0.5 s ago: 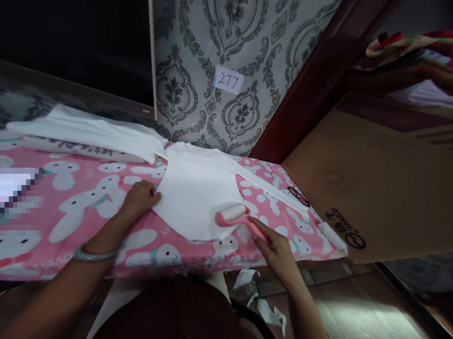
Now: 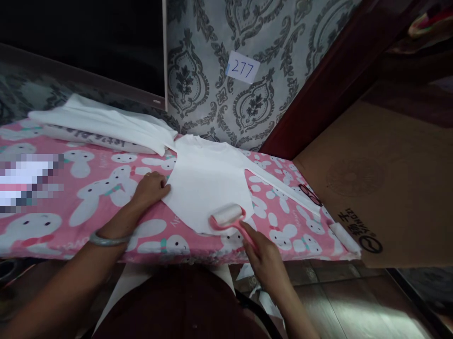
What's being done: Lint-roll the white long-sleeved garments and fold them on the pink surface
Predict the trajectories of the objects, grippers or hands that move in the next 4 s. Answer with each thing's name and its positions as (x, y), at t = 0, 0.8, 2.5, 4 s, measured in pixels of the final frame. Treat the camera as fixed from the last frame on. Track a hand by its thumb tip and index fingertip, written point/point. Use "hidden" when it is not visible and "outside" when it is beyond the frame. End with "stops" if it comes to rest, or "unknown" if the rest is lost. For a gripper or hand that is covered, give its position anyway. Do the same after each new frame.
pink lint roller: (231, 219) (227, 233) (202, 179) (204, 179)
left hand: (168, 187)/(163, 189) (168, 187)/(164, 190) (211, 188)/(204, 197) (196, 180)/(196, 176)
right hand: (247, 241)/(240, 221) (247, 255)/(238, 234) unknown

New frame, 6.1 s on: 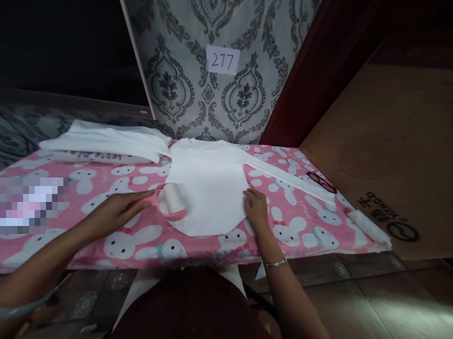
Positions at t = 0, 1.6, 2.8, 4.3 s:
pink lint roller: (166, 200) (167, 207) (214, 200) (250, 221)
left hand: (152, 202)/(157, 192) (154, 197)/(158, 187) (185, 199)/(190, 187) (176, 212)/(175, 214)
right hand: (247, 198)/(241, 192) (251, 197)/(245, 189) (213, 217)/(220, 202) (267, 229)/(259, 215)

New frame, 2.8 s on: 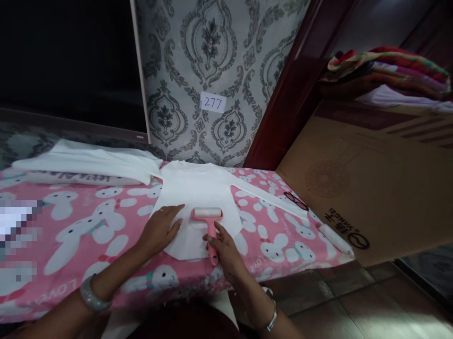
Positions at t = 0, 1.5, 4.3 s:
pink lint roller: (209, 220) (242, 240) (173, 164)
left hand: (181, 220)/(184, 209) (169, 235)/(168, 238) (166, 201)/(165, 198)
right hand: (209, 237)/(213, 223) (258, 247)/(250, 234) (178, 166)/(179, 163)

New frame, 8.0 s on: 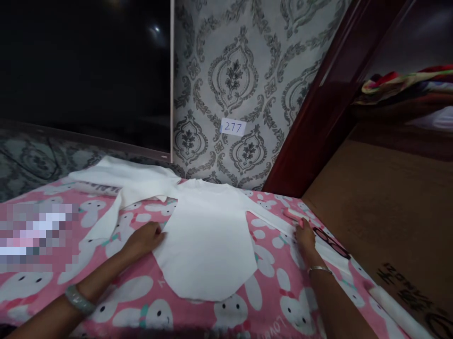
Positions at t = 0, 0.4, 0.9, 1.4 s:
white long-sleeved shirt: (209, 235) (207, 233) (208, 236) (209, 255)
left hand: (164, 234)/(159, 237) (167, 230)/(166, 228) (170, 231)/(176, 225) (157, 260)/(163, 256)

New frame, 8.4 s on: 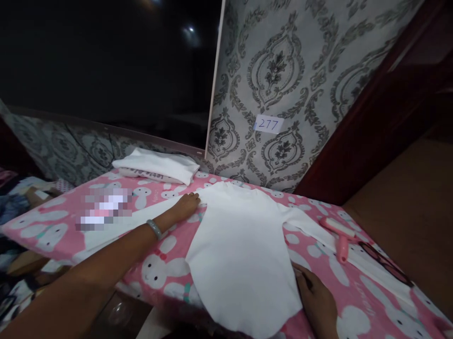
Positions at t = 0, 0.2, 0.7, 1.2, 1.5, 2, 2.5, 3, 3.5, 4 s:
pink lint roller: (340, 234) (340, 234) (340, 234) (340, 234) (341, 226) (316, 201) (263, 193) (247, 197) (254, 200) (255, 207)
white long-sleeved shirt: (241, 250) (241, 246) (253, 228) (253, 228) (253, 228) (253, 228) (250, 224) (252, 231) (250, 237) (246, 243)
left hand: (195, 207)/(198, 207) (196, 203)/(197, 206) (192, 189)/(190, 192) (253, 216)/(254, 206) (269, 227)/(269, 213) (300, 220)/(296, 219) (285, 205)/(283, 208) (267, 208)/(265, 210) (275, 211)/(270, 213) (276, 219)/(272, 224)
right hand: (297, 270)/(293, 264) (297, 270)/(292, 263) (302, 268)/(291, 257) (346, 246)/(350, 237) (341, 241)/(348, 235) (320, 221)/(324, 211) (351, 252)/(341, 240) (413, 275)/(399, 265) (384, 283)/(376, 268) (365, 272)/(374, 268)

